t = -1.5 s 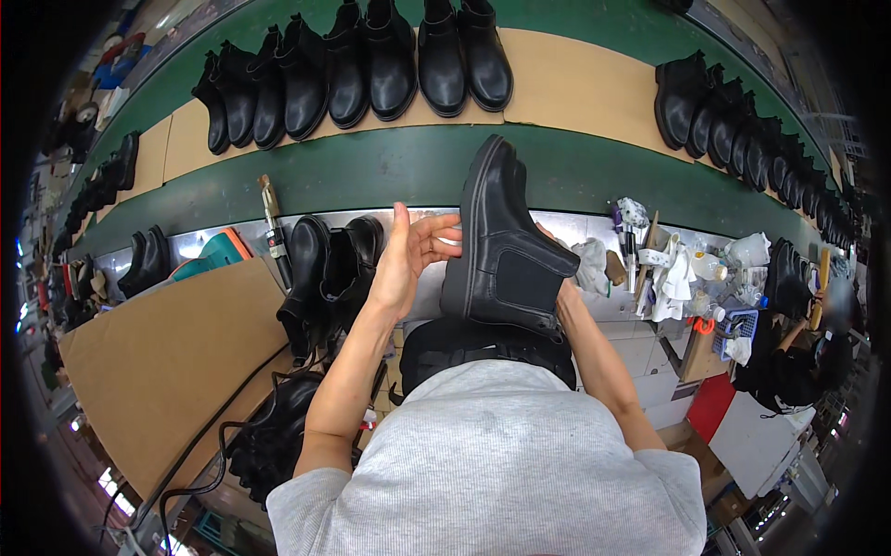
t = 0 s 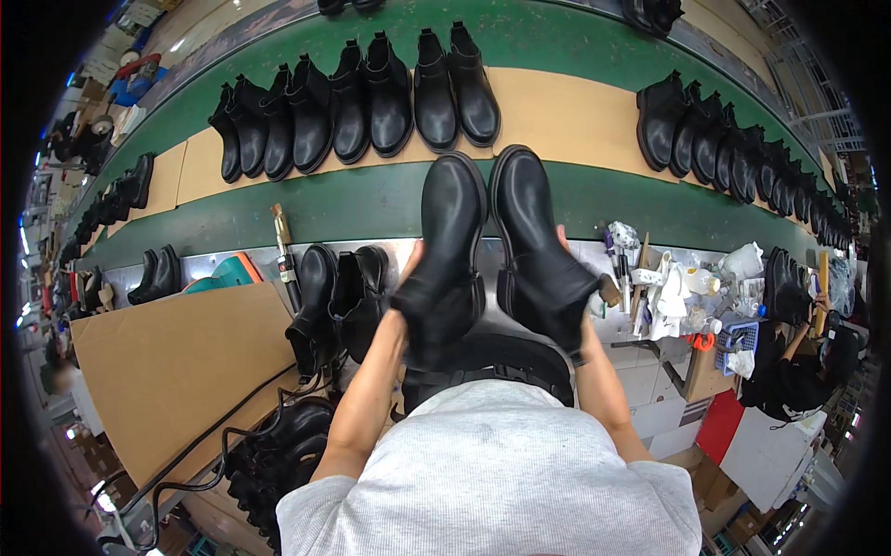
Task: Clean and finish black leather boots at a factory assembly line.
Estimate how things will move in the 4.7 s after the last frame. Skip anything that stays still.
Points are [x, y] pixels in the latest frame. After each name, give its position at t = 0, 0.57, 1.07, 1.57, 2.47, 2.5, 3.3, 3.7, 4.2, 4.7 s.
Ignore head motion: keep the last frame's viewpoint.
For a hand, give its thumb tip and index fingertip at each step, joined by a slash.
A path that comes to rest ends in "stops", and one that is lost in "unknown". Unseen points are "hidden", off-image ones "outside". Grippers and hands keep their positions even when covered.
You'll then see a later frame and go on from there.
black leather ankle boot (first pair, left): [443, 257] [456, 210] [453, 195] [441, 269] [430, 286] [423, 289] [442, 266] stops
black leather ankle boot (first pair, right): [540, 250] [518, 210] [501, 188] [497, 268] [554, 286] [550, 284] [518, 259] [521, 250] [537, 253] [542, 257]
left hand: [442, 259]/[448, 238] [430, 208]/[444, 216] [426, 203]/[444, 224] [458, 253]/[419, 230] [433, 220]/[443, 210] [429, 224]/[435, 214] [549, 272]/[532, 251] [551, 238]/[523, 253] [573, 246]/[532, 258] [577, 257]/[533, 263]
right hand: [560, 235]/[537, 234] [550, 212]/[523, 212] [538, 203]/[516, 216] [494, 246]/[516, 230] [552, 223]/[523, 221] [554, 224]/[526, 226] [617, 270]/[616, 268] [612, 272]/[610, 266] [576, 291]/[575, 286] [582, 293]/[583, 286]

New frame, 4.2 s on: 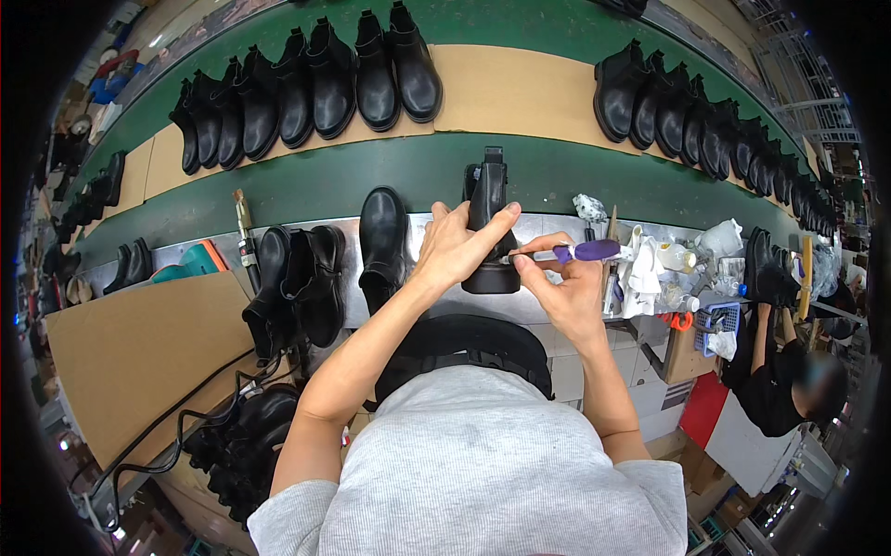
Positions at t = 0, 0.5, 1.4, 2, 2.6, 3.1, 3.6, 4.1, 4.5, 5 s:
black leather ankle boot (first pair, left): [381, 245] [381, 245] [383, 242] [262, 140] [146, 176] [140, 181] stops
black leather ankle boot (first pair, right): [490, 225] [497, 230] [452, 243] [318, 134] [170, 174] [157, 172] stops
black leather ankle boot (second pair, left): [206, 121] [206, 121] [206, 121] [206, 121] [206, 121] [206, 123] [152, 55] [428, 226] [423, 240] [451, 238]
black leather ankle boot (second pair, right): [187, 128] [187, 128] [187, 128] [187, 128] [187, 128] [185, 137] [119, 72] [472, 205] [472, 235] [486, 193]
purple-handled tool: [574, 252] [580, 245] [598, 244] stops
left hand: [519, 212]/[482, 230] [526, 225]/[484, 236] [426, 306]/[393, 292] [280, 181]/[278, 162] [152, 195]/[146, 197] [205, 123]/[193, 119] [151, 71]/[143, 58] [420, 237]/[424, 233] [400, 224]/[397, 216] [377, 206]/[412, 218]
right hand: [522, 260]/[522, 255] [532, 263]/[535, 256] [579, 270]/[593, 263] [495, 239]/[501, 214] [533, 294]/[535, 258] [515, 293]/[526, 254] [475, 281]/[497, 239] [498, 189]/[497, 168] [473, 227]/[475, 228] [500, 228]/[483, 231]

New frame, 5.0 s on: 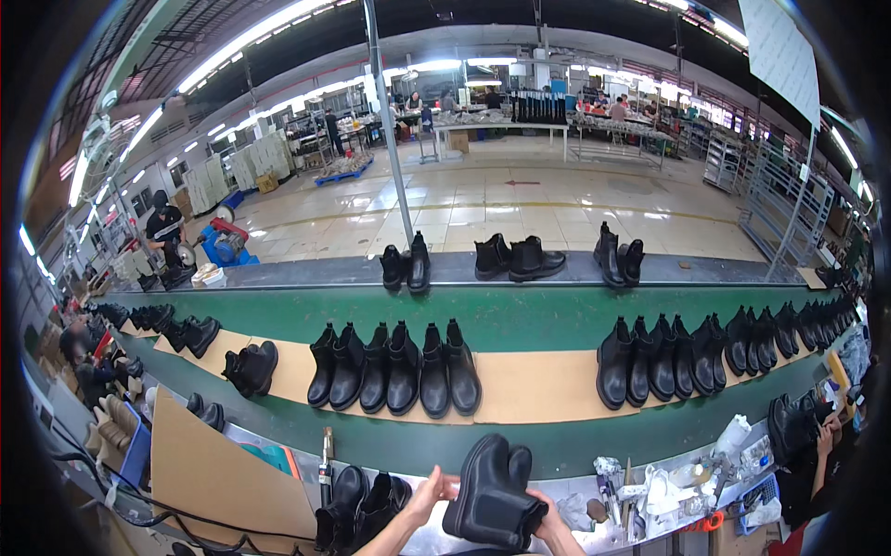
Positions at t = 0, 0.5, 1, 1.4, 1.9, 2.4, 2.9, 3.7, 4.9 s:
black leather ankle boot (second pair, left): [490, 496] [508, 454] [492, 472] [498, 483] [506, 478] [518, 477] [469, 444] [450, 476] [464, 485]
black leather ankle boot (second pair, right): [519, 466] [525, 409] [521, 438] [524, 452] [526, 451] [527, 435] [482, 479] [537, 464] [548, 478]
left hand: [436, 468]/[461, 482] [450, 421]/[480, 424] [477, 480]/[457, 454] [474, 488]/[464, 469] [481, 496]/[475, 469] [469, 463]/[491, 457] [446, 466]/[474, 474] [434, 484]/[442, 477] [422, 264]/[424, 245]
right hand: [529, 491]/[516, 494] [545, 447]/[522, 448] [534, 462]/[513, 467] [535, 471]/[520, 474] [542, 474]/[523, 476] [553, 471]/[530, 477] [550, 444]/[528, 448] [549, 440]/[518, 455] [562, 175]/[524, 191]

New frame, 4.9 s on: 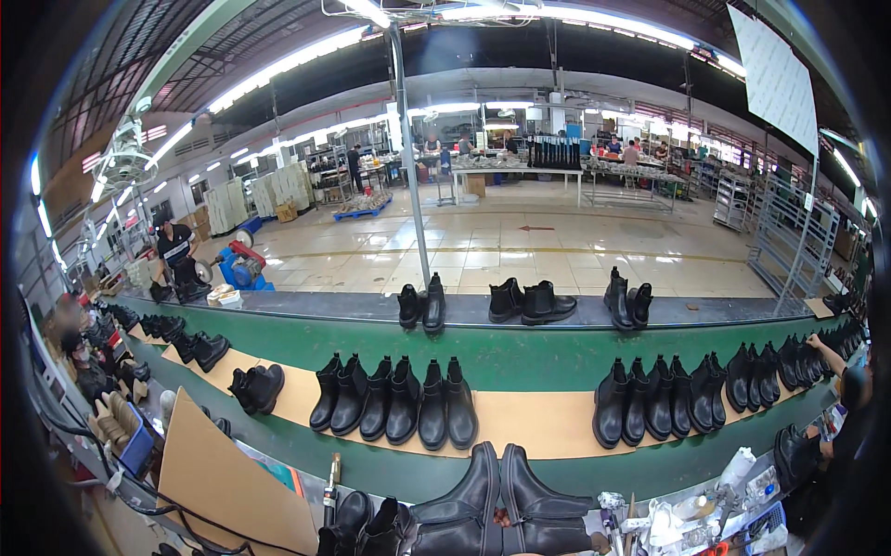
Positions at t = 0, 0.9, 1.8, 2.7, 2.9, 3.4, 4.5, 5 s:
black leather ankle boot (second pair, left): [457, 512] [458, 521] [497, 499] [465, 512] [455, 523] [464, 521] [461, 529] [473, 550]
black leather ankle boot (second pair, right): [540, 509] [546, 518] [551, 500] [507, 520] [523, 527] stops
white cleaning cloth: [663, 530] [663, 530] [663, 530] [663, 530] [663, 530] [663, 530] [663, 530] [679, 547]
left hand: [429, 305]/[432, 287] [465, 525]/[464, 510] [478, 486]/[479, 489] [444, 512]/[470, 509] [433, 527]/[463, 535] [431, 521]/[455, 533] [423, 496]/[431, 505] [450, 518]/[449, 519]
right hand: [561, 223]/[526, 239] [563, 480]/[537, 495] [562, 481]/[540, 486] [527, 523]/[510, 522] [553, 554]/[553, 549] [686, 516]/[689, 517] [710, 534]/[704, 531] [716, 539]/[712, 534]

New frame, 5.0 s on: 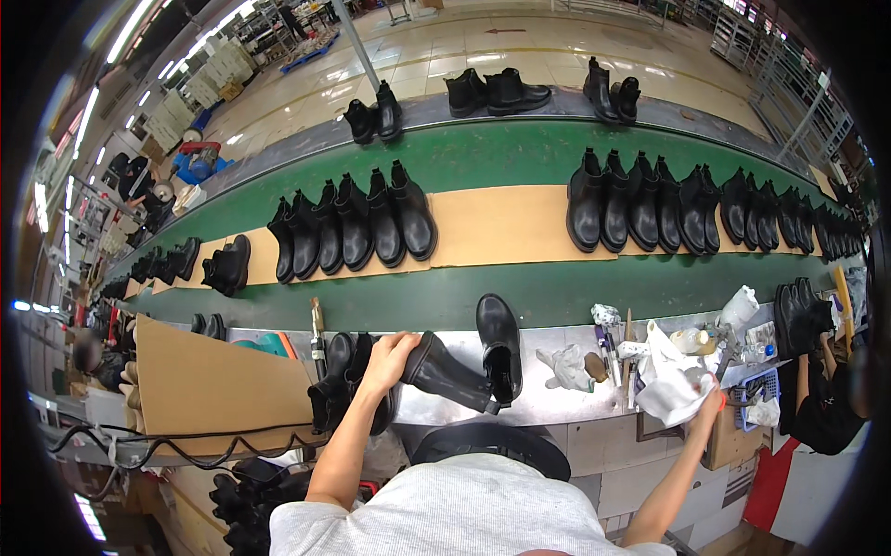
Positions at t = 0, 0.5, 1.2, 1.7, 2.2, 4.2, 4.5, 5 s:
black leather ankle boot (second pair, left): [445, 373] [460, 387] [462, 380] [449, 389] [444, 387] [444, 394] stops
white cleaning cloth: [672, 382] [550, 423] [510, 422] [507, 425] stops
left hand: [413, 338]/[417, 338] [444, 345]/[438, 349] [460, 352]/[448, 362] [444, 365]/[437, 366] stops
right hand: [710, 384]/[706, 375] [547, 417]/[537, 398] [476, 392]/[482, 388] [466, 383]/[470, 388] [456, 391]/[463, 397] [452, 390]/[457, 394] stops

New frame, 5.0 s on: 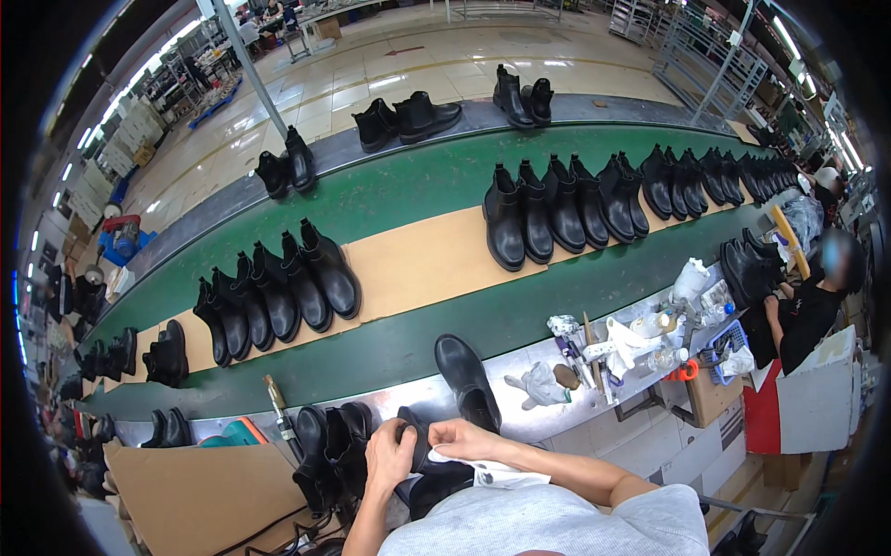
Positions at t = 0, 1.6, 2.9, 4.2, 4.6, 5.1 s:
black leather ankle boot (second pair, left): [425, 456] [405, 418] [414, 417] [421, 434] [428, 435] [440, 429]
white cleaning cloth: [491, 470] hidden [457, 441] [481, 455] [487, 454] [490, 442]
left hand: [410, 429]/[405, 428] [391, 428]/[367, 424] [418, 425]/[410, 421] [415, 426]/[409, 424] [417, 423]/[410, 421] [431, 411]/[424, 410]
right hand: [430, 450]/[435, 449] [437, 429]/[442, 430] [429, 439]/[437, 442] [435, 448]/[441, 445] [434, 436]/[440, 439] [448, 432]/[451, 432]

